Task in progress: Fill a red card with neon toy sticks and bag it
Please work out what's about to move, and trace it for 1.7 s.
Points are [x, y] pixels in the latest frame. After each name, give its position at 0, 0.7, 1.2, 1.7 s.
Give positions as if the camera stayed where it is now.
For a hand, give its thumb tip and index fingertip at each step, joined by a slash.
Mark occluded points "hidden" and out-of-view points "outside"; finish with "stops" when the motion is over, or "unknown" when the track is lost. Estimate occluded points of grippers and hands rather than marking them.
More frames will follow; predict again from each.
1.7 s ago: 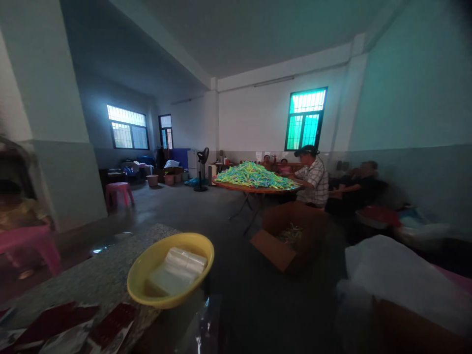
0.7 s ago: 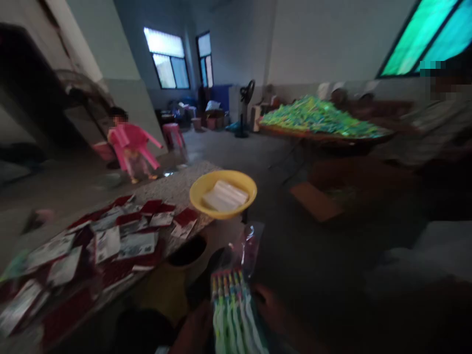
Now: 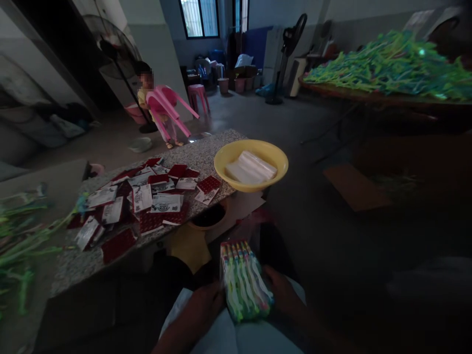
clear bag of neon toy sticks: [245, 279] [244, 265] [248, 274] [250, 275]
left hand: [223, 293]/[226, 299] [224, 266]/[222, 278] [226, 266]/[226, 278] [232, 266]/[230, 276]
right hand: [259, 275]/[257, 280] [263, 262]/[265, 270] [268, 277]/[272, 283] [269, 265]/[266, 261]

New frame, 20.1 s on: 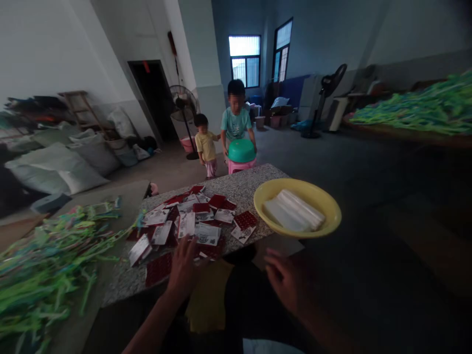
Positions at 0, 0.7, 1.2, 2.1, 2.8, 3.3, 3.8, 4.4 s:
red perforated card: hidden hidden hidden [99, 294] [88, 313] [63, 345] outside outside
left hand: [201, 258]/[194, 238] [200, 233]/[203, 223] unknown
right hand: [269, 266]/[263, 258] [266, 280]/[262, 274] [188, 273]/[189, 251] [143, 288]/[142, 266] [141, 305]/[150, 279] [159, 272]/[164, 259] outside outside

